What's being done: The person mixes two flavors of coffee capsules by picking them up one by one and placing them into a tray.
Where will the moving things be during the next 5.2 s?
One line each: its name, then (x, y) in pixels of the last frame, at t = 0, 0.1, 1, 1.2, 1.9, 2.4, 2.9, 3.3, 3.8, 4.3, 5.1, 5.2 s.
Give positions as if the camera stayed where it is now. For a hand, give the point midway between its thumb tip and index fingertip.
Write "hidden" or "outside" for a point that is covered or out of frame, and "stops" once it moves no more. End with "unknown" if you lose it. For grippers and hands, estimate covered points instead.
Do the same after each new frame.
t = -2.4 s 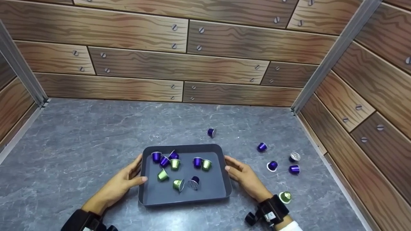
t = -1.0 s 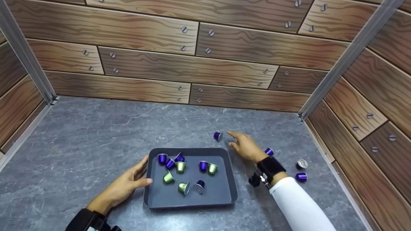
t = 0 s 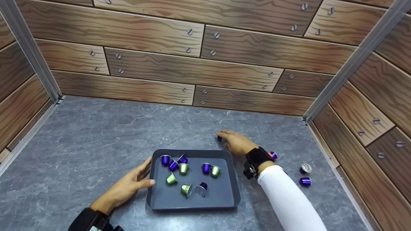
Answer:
purple coffee capsule: (220, 138) (220, 138) (233, 145) (237, 143) (235, 145) (226, 155) (220, 166) (218, 176) (217, 185) (213, 184) stops
right hand: (227, 141) (227, 141) (235, 147) (240, 146) (238, 147) (229, 156) (223, 168) (221, 177) (218, 184) (220, 181) (237, 171) (241, 170)

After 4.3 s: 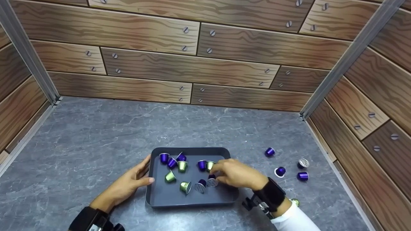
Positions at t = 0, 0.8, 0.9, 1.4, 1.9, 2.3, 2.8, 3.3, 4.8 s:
green coffee capsule: (295, 203) (295, 203) (295, 203) (295, 203) (295, 203) (295, 203) (291, 203) (290, 200) (256, 160)
right hand: (219, 177) (235, 167) (239, 166) (265, 171) (281, 185) (289, 193) (295, 201) (295, 200) (259, 162)

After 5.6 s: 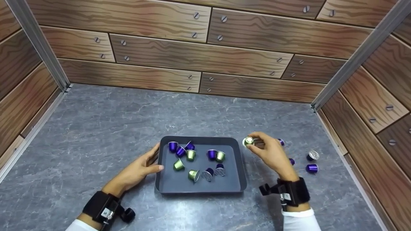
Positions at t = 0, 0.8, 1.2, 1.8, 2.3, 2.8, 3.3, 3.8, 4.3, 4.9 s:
green coffee capsule: (248, 141) (232, 144) (231, 147) (229, 153) stops
right hand: (252, 144) (237, 146) (235, 150) (236, 151) (244, 143) (254, 139) (260, 142) (270, 144) (274, 144) (278, 150)

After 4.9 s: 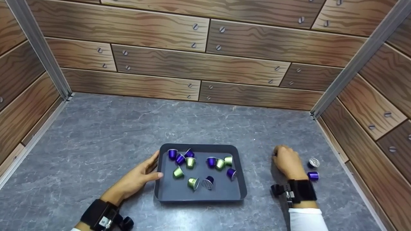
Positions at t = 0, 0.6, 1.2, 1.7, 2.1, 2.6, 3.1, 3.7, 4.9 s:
purple coffee capsule: (275, 152) (273, 151) (263, 146) (252, 147) (241, 154) (232, 163) (226, 172) (229, 183) (228, 186)
right hand: (278, 157) (275, 153) (264, 149) (253, 150) (242, 157) (234, 166) (228, 174) (229, 184) (235, 170)

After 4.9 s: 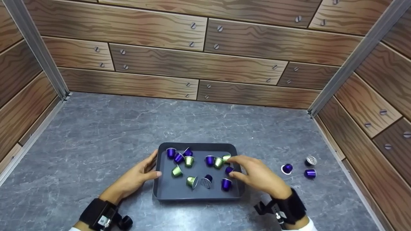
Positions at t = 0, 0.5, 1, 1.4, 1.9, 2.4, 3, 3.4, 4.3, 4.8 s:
purple coffee capsule: (287, 169) (287, 169) (287, 169) (287, 169) (287, 168) (287, 168) (279, 162) (271, 160) (253, 152) (241, 149)
right hand: (234, 168) (248, 163) (267, 160) (284, 164) (290, 168) (289, 168) (282, 163) (274, 161) (253, 155) (242, 152)

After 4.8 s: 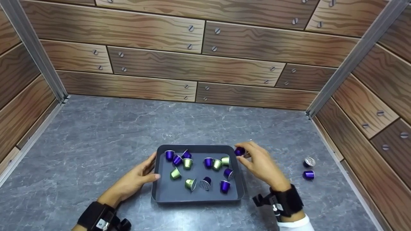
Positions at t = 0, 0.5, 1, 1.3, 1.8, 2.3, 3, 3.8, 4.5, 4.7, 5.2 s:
purple coffee capsule: (240, 151) (227, 157) (219, 167) (218, 168) (218, 170) (216, 174) stops
right hand: (241, 154) (229, 160) (223, 167) (221, 170) (221, 171) (225, 169) (245, 166) (278, 159) (311, 161) (314, 163) (311, 171)

